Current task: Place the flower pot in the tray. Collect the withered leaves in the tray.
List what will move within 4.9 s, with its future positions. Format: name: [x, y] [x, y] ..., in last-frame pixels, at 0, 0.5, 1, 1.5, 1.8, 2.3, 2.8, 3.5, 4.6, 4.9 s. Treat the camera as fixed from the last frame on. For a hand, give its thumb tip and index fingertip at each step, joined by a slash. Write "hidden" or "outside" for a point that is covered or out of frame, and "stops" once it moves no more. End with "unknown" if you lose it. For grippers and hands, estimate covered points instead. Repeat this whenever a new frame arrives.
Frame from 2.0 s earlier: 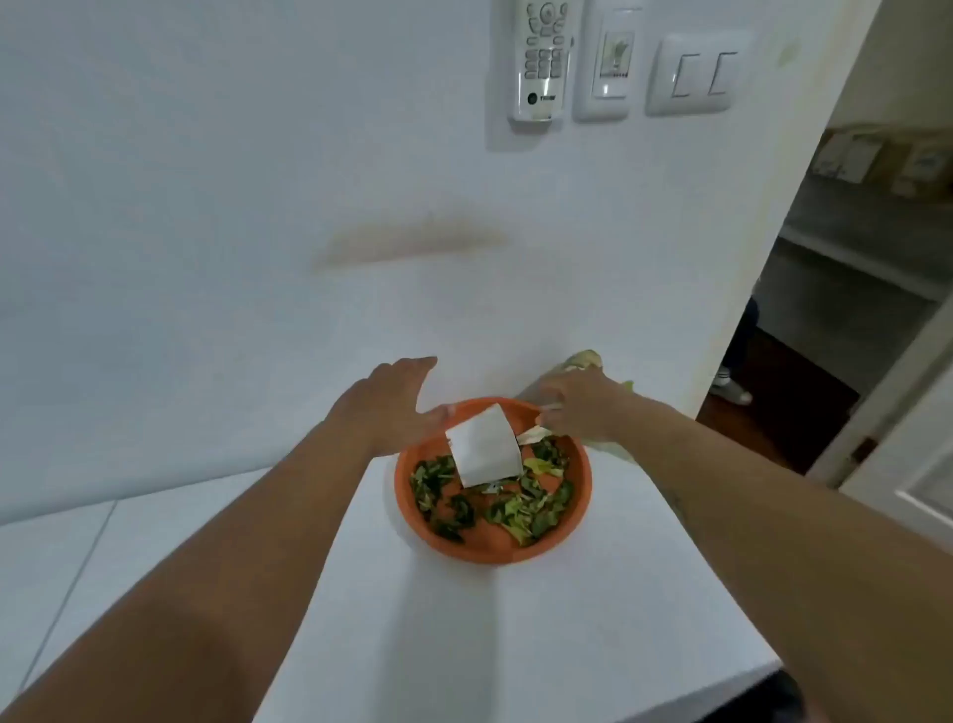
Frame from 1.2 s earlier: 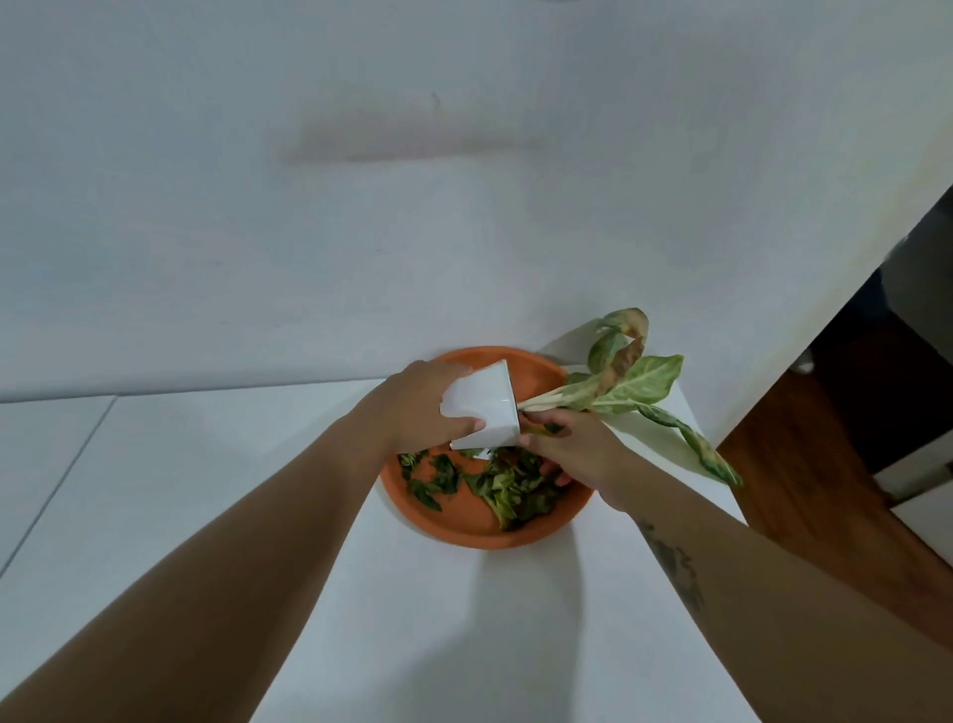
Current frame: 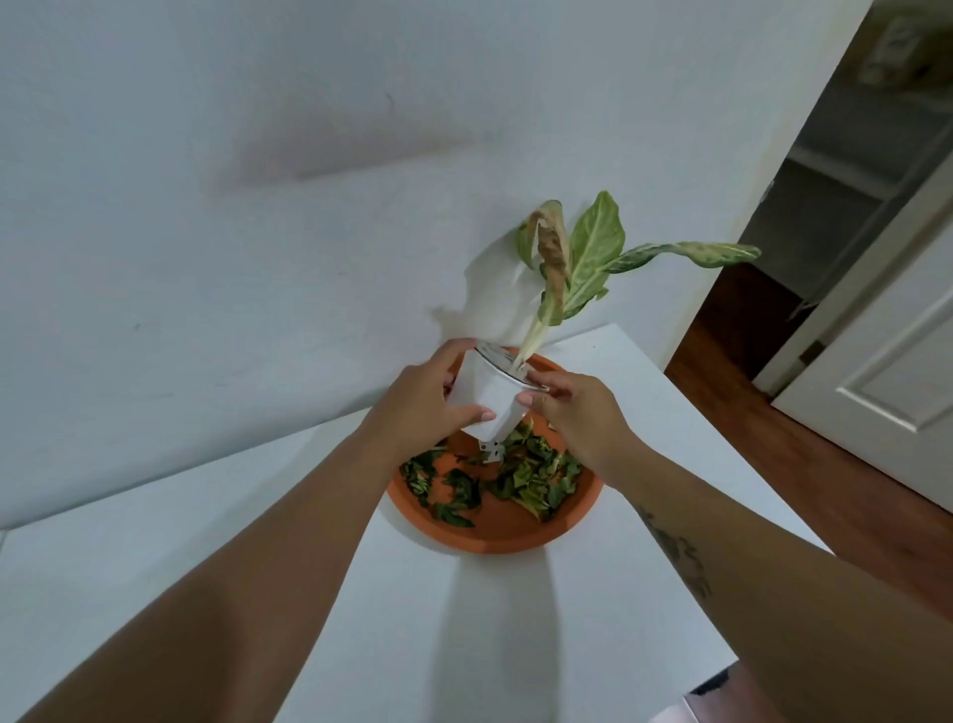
leafy plant in white pot: [499, 385] [481, 384] [474, 395] stops
large handful of withered leaves: [444, 489] [444, 489] [444, 489] [509, 493] [501, 487] [500, 491] [496, 490] [471, 444] [488, 453] [541, 441]
large handful of withered leaves: [536, 474] [536, 474] [536, 474] [544, 488] [541, 476] [546, 473] [543, 472] [537, 421] [567, 444] [626, 442]
left hand: [498, 414]/[481, 339] [489, 422]/[447, 384] [502, 441]/[434, 409] [523, 504]/[489, 455] [525, 503]/[478, 447] [514, 510]/[503, 460] [500, 497]/[502, 473] [468, 452]/[472, 433] [476, 446]/[481, 431] [535, 437]/[540, 419]
right hand: [521, 391]/[524, 366] [504, 397]/[501, 368] [530, 412]/[531, 397] [541, 475]/[516, 463] [540, 477]/[509, 435] [559, 498]/[509, 454] [551, 474]/[521, 466] [524, 424]/[512, 421] [556, 437]/[552, 439] [610, 437]/[595, 428]

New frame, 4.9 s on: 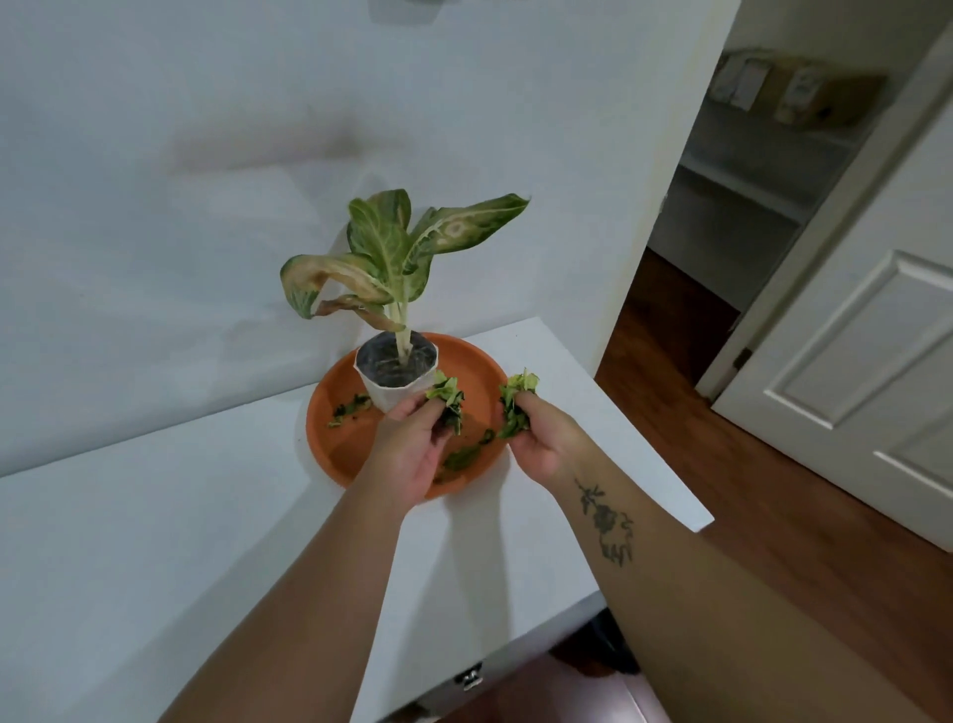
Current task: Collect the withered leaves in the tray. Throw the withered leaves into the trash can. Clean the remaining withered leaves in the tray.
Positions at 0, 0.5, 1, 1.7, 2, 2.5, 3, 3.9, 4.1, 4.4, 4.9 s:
large handful of withered leaves: [445, 401] [568, 396] [698, 409] [729, 463] [710, 494] [670, 540] [645, 582] hidden hidden hidden hidden
large handful of withered leaves: [517, 401] [632, 402] [750, 402] [771, 446] [742, 477] [704, 520] [661, 562] hidden hidden hidden hidden
left hand: [442, 400]/[449, 385] [557, 398]/[564, 387] [683, 409]/[673, 401] [721, 466]/[715, 457] [705, 499]/[701, 492] [671, 542]/[663, 535] [638, 570]/[629, 567] [723, 462]/[726, 460] [730, 423]/[723, 423] [658, 401]/[659, 399] [439, 430]/[435, 429]
right hand: [505, 398]/[493, 390] [622, 392]/[618, 389] [738, 397]/[725, 392] [752, 443]/[757, 440] [728, 474]/[730, 471] [692, 519]/[693, 516] [656, 555]/[648, 558] [759, 449]/[765, 443] [763, 411]/[767, 406] [692, 378]/[694, 372] [528, 384]/[523, 381]

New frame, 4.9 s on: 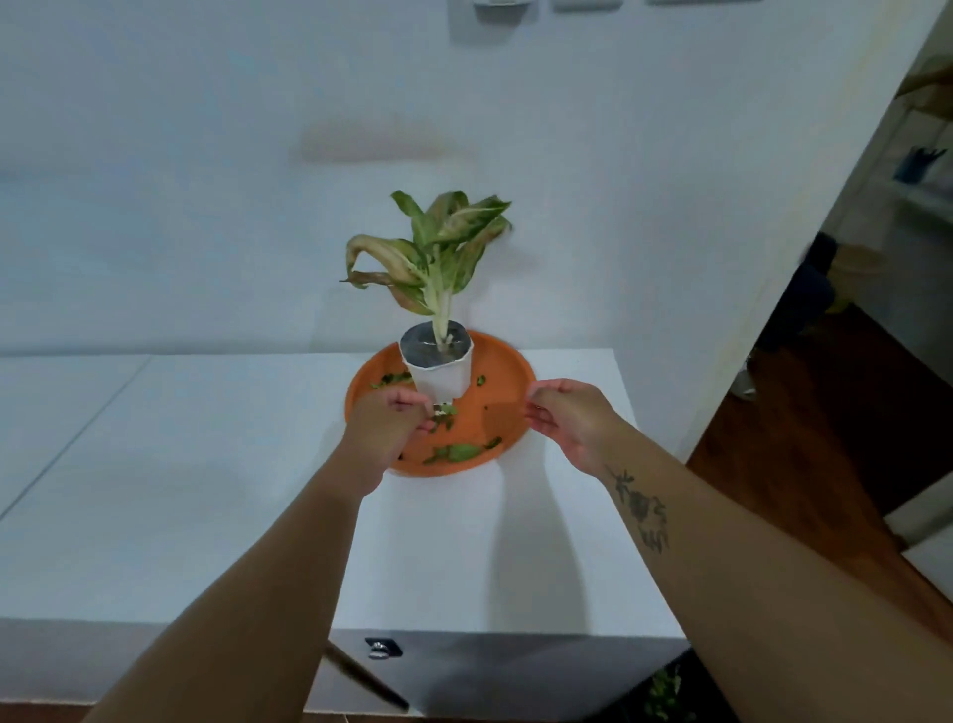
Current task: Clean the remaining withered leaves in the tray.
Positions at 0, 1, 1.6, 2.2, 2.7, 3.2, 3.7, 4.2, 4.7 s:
leafy plant in white pot: [438, 353] [446, 358] [445, 357] [449, 354] [438, 357] [431, 348] [378, 323] [371, 307] [374, 305]
left hand: [429, 408]/[430, 408] [448, 377]/[419, 325] [448, 372]/[440, 336] [456, 374]/[442, 341] [445, 372]/[431, 333] [439, 369]/[420, 320] [389, 355]/[363, 304] [385, 334]/[362, 285] [384, 333]/[358, 283]
right hand: [531, 396]/[527, 391] [478, 365]/[479, 362] [485, 367]/[483, 366] [493, 355]/[489, 357] [482, 357]/[482, 358] [479, 364]/[479, 364] [433, 381]/[428, 364] [415, 381]/[411, 357] [380, 392]/[374, 368]

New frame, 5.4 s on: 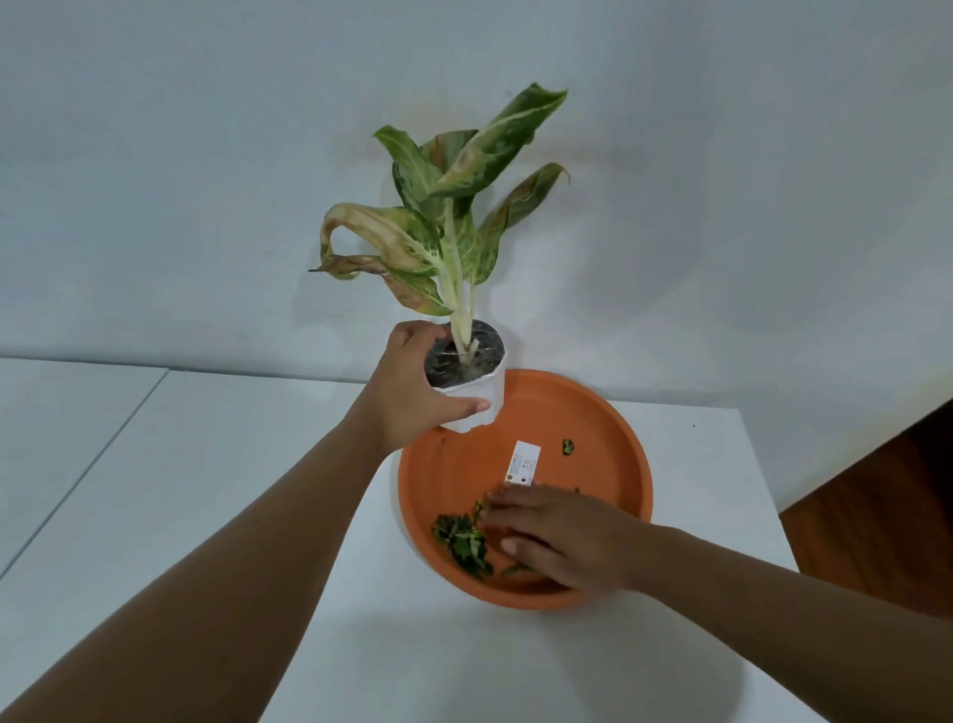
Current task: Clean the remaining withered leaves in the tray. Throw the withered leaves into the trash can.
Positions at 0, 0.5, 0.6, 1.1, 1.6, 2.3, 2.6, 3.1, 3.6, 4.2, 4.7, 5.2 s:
leafy plant in white pot: [466, 364] [497, 390] [503, 396] [513, 412] stops
small clump of dark leaf scraps: [462, 541] [462, 541] [462, 541] [462, 541] [490, 527] [493, 530] [494, 526] [493, 529] [495, 536] [490, 493] [511, 497] [644, 572]
small clump of green leaf scraps: [527, 549] [515, 543] [521, 551] [526, 547] [530, 543] [538, 536] [535, 530] [538, 530] [531, 537] [549, 514] [595, 527] [756, 625]
left hand: [488, 406]/[456, 336] [517, 432]/[494, 363] [521, 441]/[498, 371] [535, 466]/[487, 370] [515, 557]/[497, 478] [496, 562]/[509, 520] [490, 550]/[503, 526] [501, 554]/[490, 537] [490, 550]/[498, 542] [490, 496]/[484, 485] [510, 502]/[519, 497] [646, 577]/[654, 570]
right hand: [507, 537]/[480, 507] [529, 553]/[517, 515] [534, 539]/[519, 497] [545, 558]/[540, 494] [543, 574]/[529, 500] [529, 561]/[526, 512] [537, 542]/[530, 513] [542, 537]/[525, 525] [536, 542]/[529, 533] [536, 517]/[532, 515] [579, 524]/[585, 518] [748, 627]/[750, 619]

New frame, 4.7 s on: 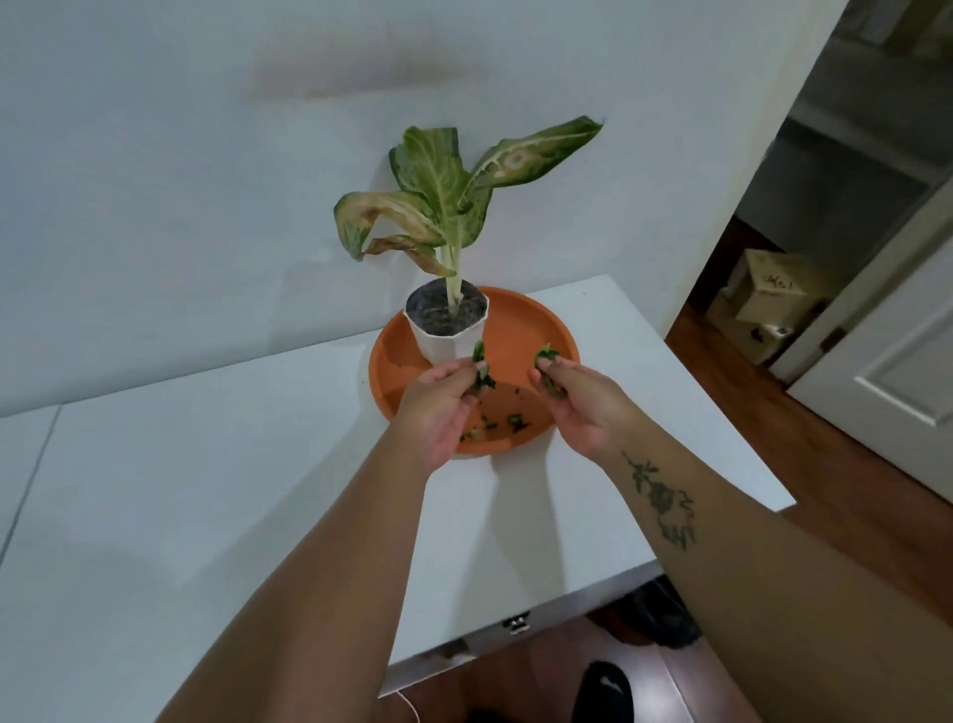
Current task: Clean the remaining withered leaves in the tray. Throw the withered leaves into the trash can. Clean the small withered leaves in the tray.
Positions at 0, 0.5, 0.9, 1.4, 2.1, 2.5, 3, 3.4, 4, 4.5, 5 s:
small clump of dark leaf scraps: [481, 368] [597, 374] [769, 392] [908, 423] [771, 506] hidden hidden hidden hidden hidden hidden
small clump of green leaf scraps: [548, 368] [670, 381] [824, 401] [927, 442] [799, 509] hidden hidden hidden hidden hidden hidden
left hand: [483, 369]/[488, 363] [594, 373]/[598, 368] [757, 392]/[761, 388] [888, 422]/[887, 417] [765, 508]/[771, 506] [704, 535]/[688, 540] [757, 511]/[753, 512] [851, 386]/[847, 386] [581, 356]/[588, 353] [493, 438]/[480, 401] [492, 419]/[491, 409]
right hand: [539, 361]/[541, 358] [662, 373]/[662, 370] [815, 394]/[818, 389] [918, 437]/[920, 433] [797, 503]/[788, 501] [747, 535]/[737, 541] [815, 500]/[819, 500] [916, 394]/[918, 390] [665, 347]/[665, 345] [527, 425]/[510, 384] [527, 403]/[512, 404]

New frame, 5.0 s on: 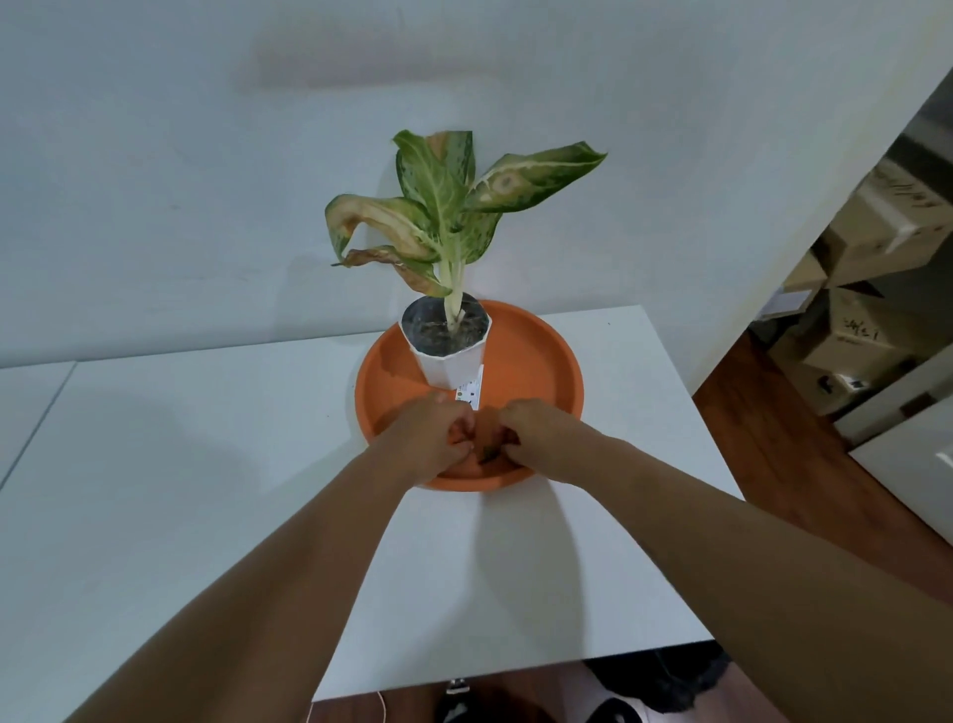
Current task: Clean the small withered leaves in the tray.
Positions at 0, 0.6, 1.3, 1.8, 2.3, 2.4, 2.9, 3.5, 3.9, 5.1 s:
left hand: [470, 452]/[472, 442] [456, 451]/[464, 437] [461, 467]/[458, 442] [450, 489]/[446, 479] [457, 488]/[468, 472] [452, 467]/[442, 478] [447, 464]/[456, 452] [440, 466]/[448, 461] [444, 438]/[452, 430] [441, 436]/[450, 433]
right hand: [510, 441]/[497, 439] [502, 450]/[500, 449] [497, 458]/[502, 468] [493, 466]/[484, 477] [490, 474]/[475, 478] [495, 461]/[488, 457] [485, 457]/[480, 444] [481, 457]/[467, 461] [507, 430]/[494, 430] [499, 438]/[488, 436]

